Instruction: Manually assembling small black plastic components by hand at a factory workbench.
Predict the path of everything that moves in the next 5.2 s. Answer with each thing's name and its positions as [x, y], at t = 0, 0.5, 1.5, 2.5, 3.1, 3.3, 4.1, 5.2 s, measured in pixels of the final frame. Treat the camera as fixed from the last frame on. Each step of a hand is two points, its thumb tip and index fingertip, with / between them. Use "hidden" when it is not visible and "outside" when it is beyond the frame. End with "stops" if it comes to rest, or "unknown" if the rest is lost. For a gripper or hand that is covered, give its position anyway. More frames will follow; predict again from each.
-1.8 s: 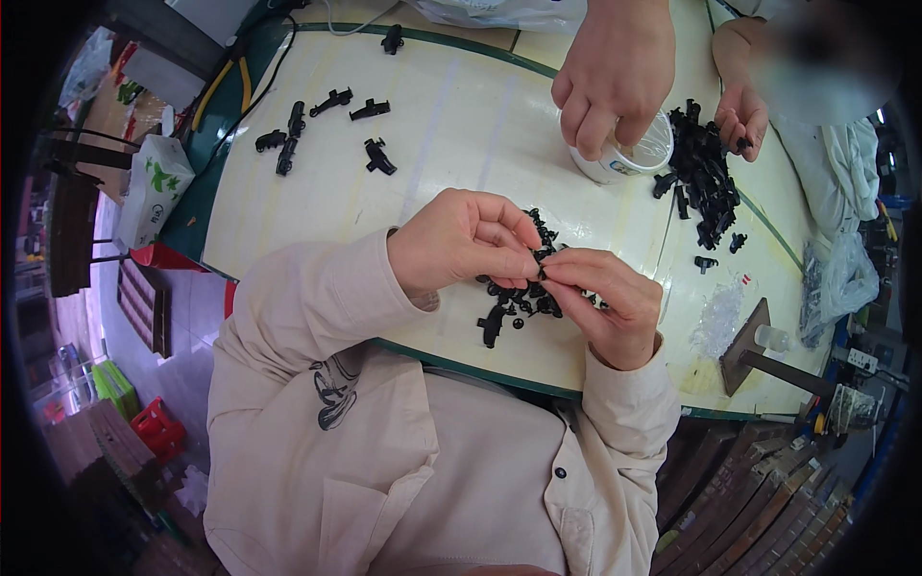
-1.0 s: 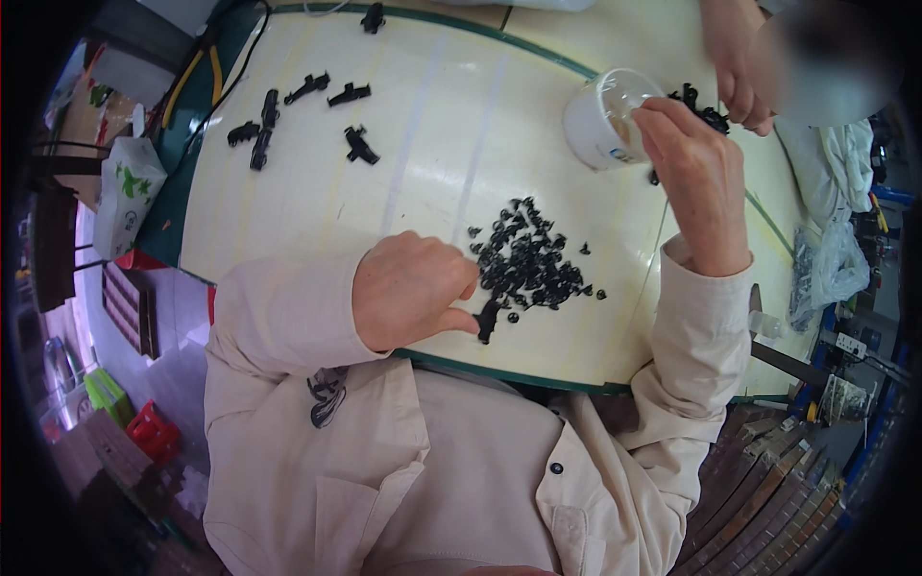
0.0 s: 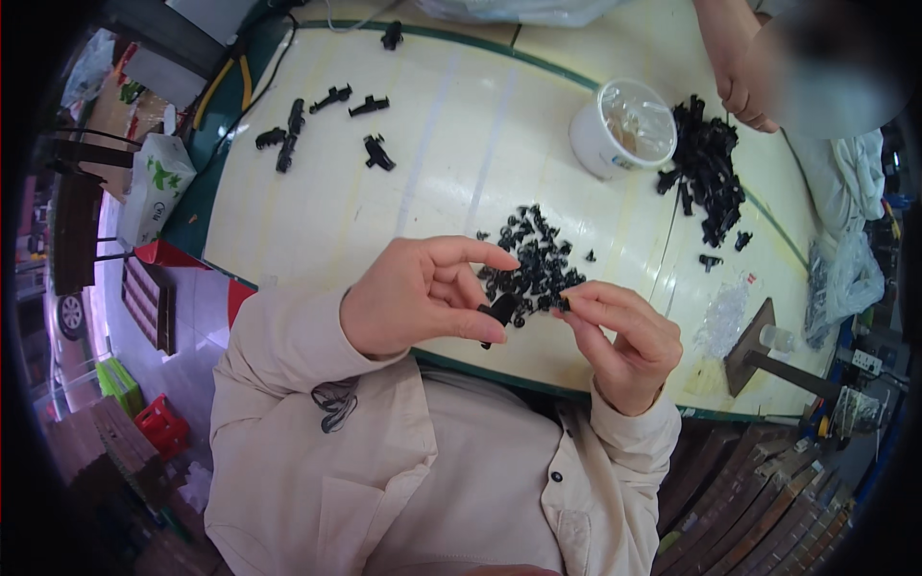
black plastic T-shaped part: [498, 312] [528, 253] [532, 261] [533, 257] [499, 224] [474, 221] [367, 176] [367, 176]
small black plastic plug: [563, 304] [565, 253] [556, 245] [555, 244] [511, 211] [486, 208] hidden hidden
black plastic T-shaped part: [710, 261] [710, 261] [710, 261] [710, 261] [710, 261] [710, 261] [710, 261] [595, 254]
left hand: [493, 326]/[504, 282] [516, 243]/[539, 246] [518, 252]/[544, 251] [521, 249]/[542, 250] [492, 226]/[505, 224] [463, 216]/[475, 213] [373, 198]/[372, 183] [600, 284]/[616, 256]
right hand: [572, 315]/[575, 296] [573, 276]/[583, 253] [565, 275]/[574, 251] [566, 273]/[573, 245] [582, 253]/[586, 227] [623, 269]/[633, 250] [595, 260]/[601, 254] [590, 268]/[596, 252]

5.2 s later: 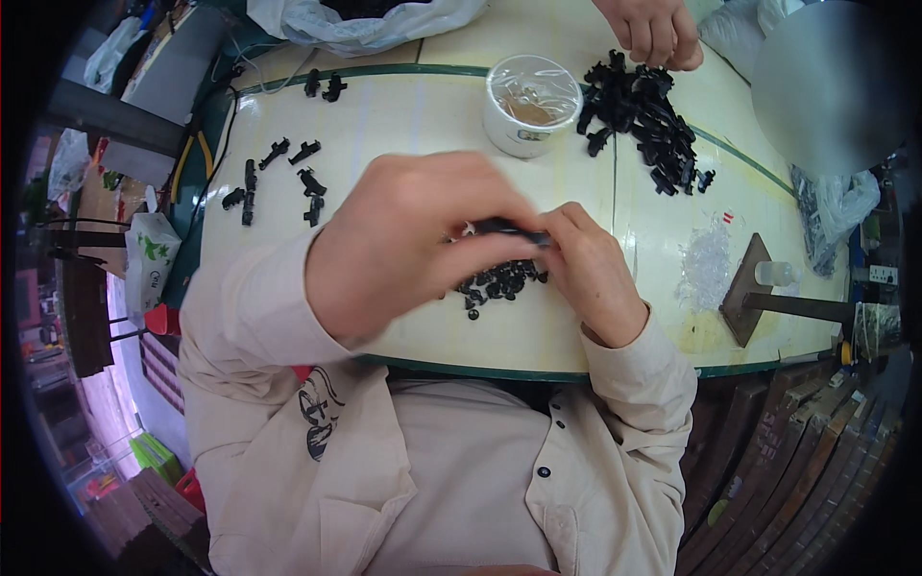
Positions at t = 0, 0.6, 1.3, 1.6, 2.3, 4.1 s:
black plastic T-shaped part: [504, 229] [442, 240] [424, 244] [425, 244] [433, 204] [449, 233]
small black plastic plug: hidden [532, 242] [483, 256] [483, 260] [560, 92] [468, 220]
left hand: [516, 258]/[526, 225] [464, 260]/[481, 252] [467, 257]/[479, 261] [469, 263]/[477, 267] [427, 198]/[460, 192] [438, 236]/[476, 238]
right hand: [542, 249]/[543, 231] [530, 253]/[532, 230] [503, 272]/[490, 255] [494, 275]/[489, 248] [578, 103]/[572, 92] [486, 243]/[475, 213]

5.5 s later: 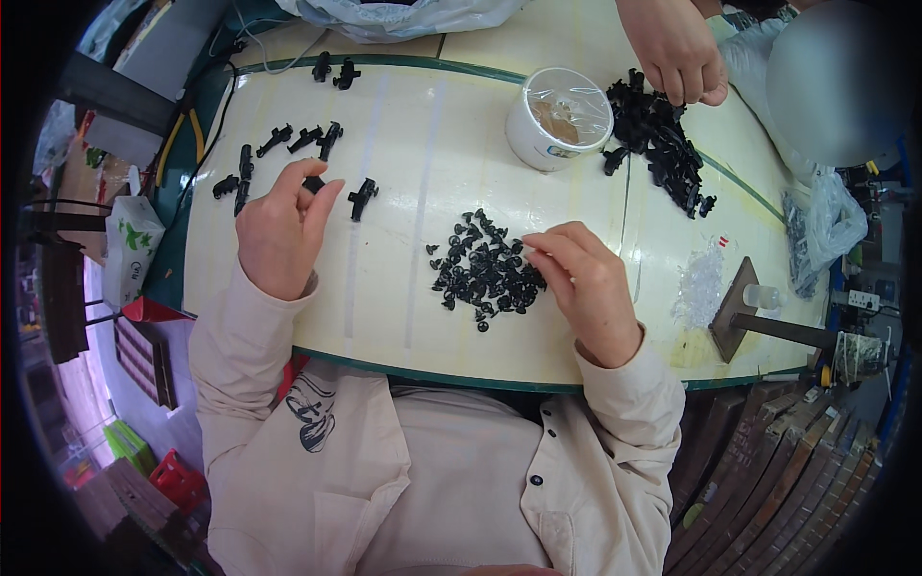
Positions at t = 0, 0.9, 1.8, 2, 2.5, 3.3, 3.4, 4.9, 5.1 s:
black plastic T-shaped part: [313, 184] [301, 200] [301, 200] [301, 200] [301, 200] hidden hidden hidden hidden
small black plastic plug: hidden hidden [536, 264] [534, 253] [606, 231] [693, 205] [686, 206] [539, 260] [544, 260]
bunch of assembled black plastic parts: [281, 158] [281, 158] [281, 158] [281, 158] [281, 158] hidden hidden [216, 163] [222, 154]
left hand: [343, 196]/[329, 179] [502, 258]/[509, 231] [518, 266]/[529, 241] [506, 266]/[520, 235] [514, 293]/[551, 270] [652, 206]/[681, 116] [629, 249]/[687, 152] [331, 153]/[301, 99] [415, 132]/[394, 71]
right hand: [540, 259]/[537, 241] [546, 271]/[550, 256] [536, 276]/[557, 251] [547, 270]/[548, 248] [548, 271]/[539, 258] [685, 211]/[687, 200] [685, 220]/[689, 208] [551, 275]/[550, 263] [554, 274]/[553, 262]

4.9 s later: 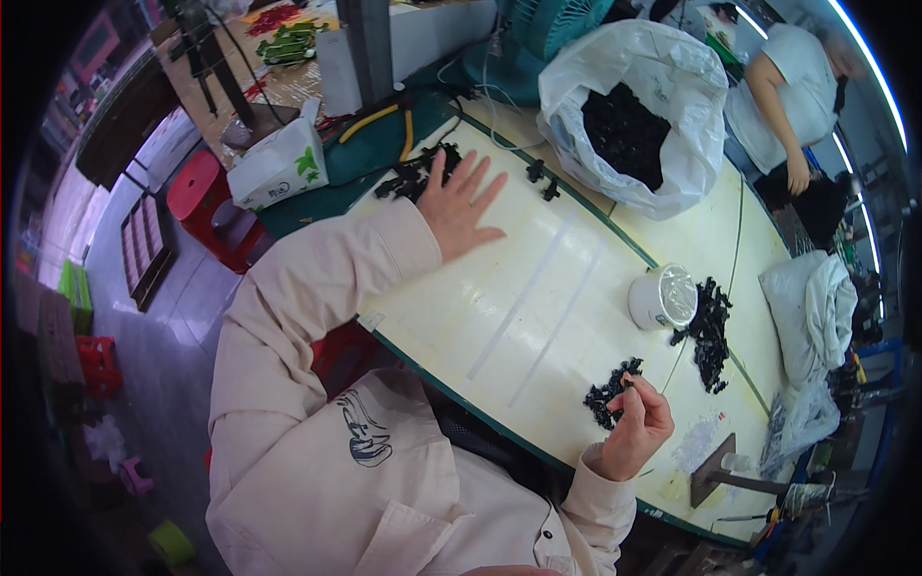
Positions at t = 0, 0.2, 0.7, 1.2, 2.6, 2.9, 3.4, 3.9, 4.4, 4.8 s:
small black plastic plug: [625, 380] [628, 381] [708, 388] [743, 344] [685, 463] [678, 454] [666, 439] [540, 406] [580, 385] [573, 396]
bunch of assembled black plastic parts: [415, 173] [434, 167] stops
pile of black plastic T-shaped parts: [709, 331] [709, 331] [709, 331] [709, 331] [709, 331] [701, 323] [660, 293] [617, 262] [616, 262] [622, 291]
left hand: [501, 233]/[502, 177] [566, 257]/[576, 206] [571, 271]/[594, 240] [670, 278]/[671, 197] [673, 374]/[734, 348] [709, 371]/[723, 362] [664, 321]/[677, 312] [635, 341]/[660, 332] [623, 317]/[641, 310] [662, 263]/[676, 241]
right hand: [628, 392]/[632, 384] [630, 392]/[634, 384] [709, 398]/[710, 390] [745, 351]/[744, 347] [682, 470]/[691, 466] [671, 462]/[683, 458] [659, 447]/[670, 442] [543, 416]/[550, 411] [582, 394]/[583, 393] [574, 406]/[577, 403]

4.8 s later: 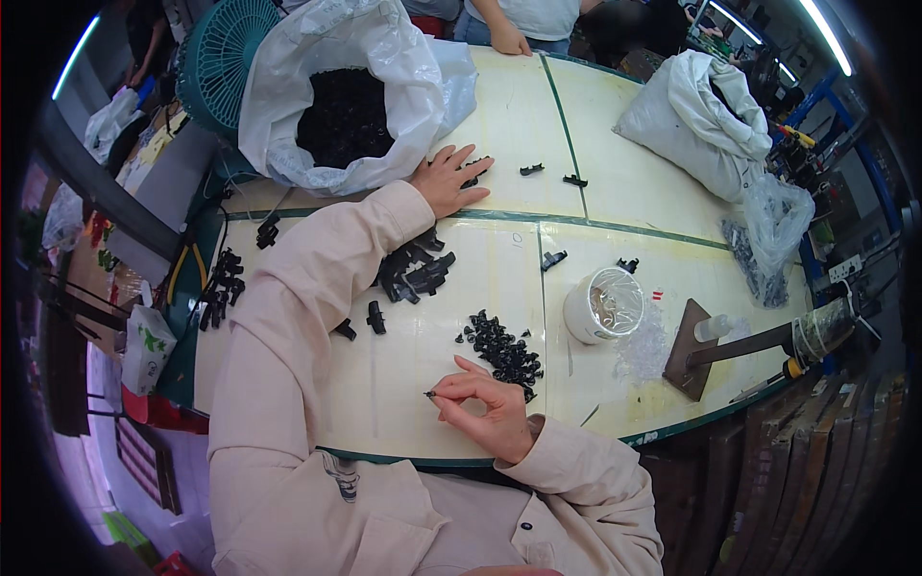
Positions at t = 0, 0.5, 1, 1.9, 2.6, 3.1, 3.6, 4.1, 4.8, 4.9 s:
pile of black plastic T-shaped parts: [412, 266] [393, 285] [386, 303] stops
black plastic T-shaped part: [532, 168] [532, 168] [532, 168] [532, 168] [532, 168] [532, 168] [532, 168] [532, 168] [498, 199] [493, 203]
left hand: [483, 194]/[487, 163] [418, 260]/[428, 239] [344, 236]/[352, 207] [333, 268]/[323, 263] [347, 233]/[342, 227] [453, 219]/[431, 185] [543, 314]/[548, 257] [618, 283]/[637, 280] [544, 210]/[539, 178] [517, 221]/[505, 186]

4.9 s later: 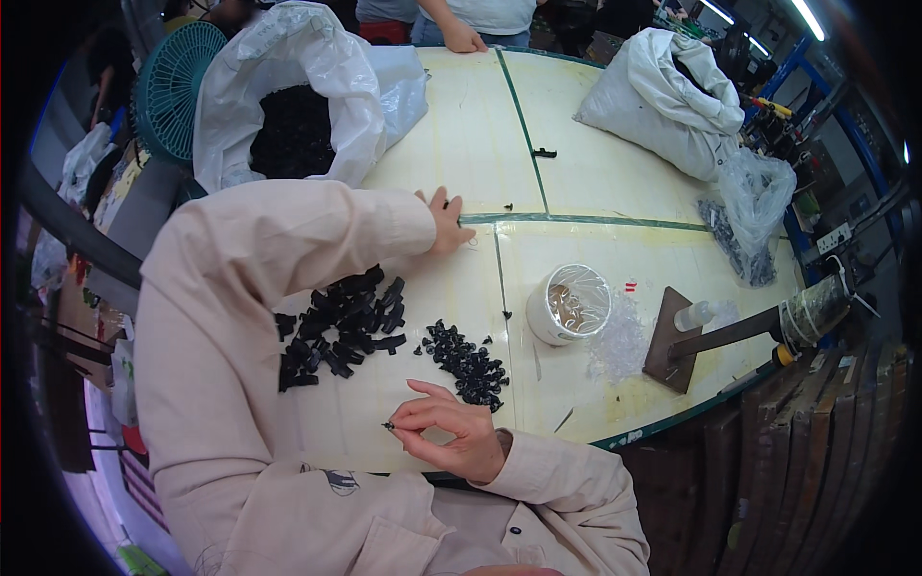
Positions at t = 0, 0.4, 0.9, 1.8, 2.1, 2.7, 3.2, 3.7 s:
small black plastic plug: [389, 425] [393, 426] [406, 410] [533, 365] [591, 302] [520, 335] [406, 383] [406, 375]
black plastic T-shaped part: [278, 385] [278, 385] [278, 385] [278, 385] [278, 385] [374, 384] [416, 389] [410, 384]
pile of black plastic T-shaped parts: [343, 324] [343, 324] [343, 324] [376, 322] [375, 329] [378, 305] stops
left hand: [478, 227]/[465, 191] [556, 166]/[562, 156] [420, 241]/[424, 232] [447, 275]/[461, 263] [425, 282]/[438, 265] [335, 412]/[338, 386] [377, 405]/[384, 385] [369, 374]/[389, 364]
right hand: [403, 434]/[401, 427] [406, 438]/[406, 430] [419, 416]/[416, 414] [537, 381]/[540, 371] [602, 309]/[602, 302] [534, 347]/[527, 335] [417, 394]/[406, 382] [416, 388]/[410, 372]

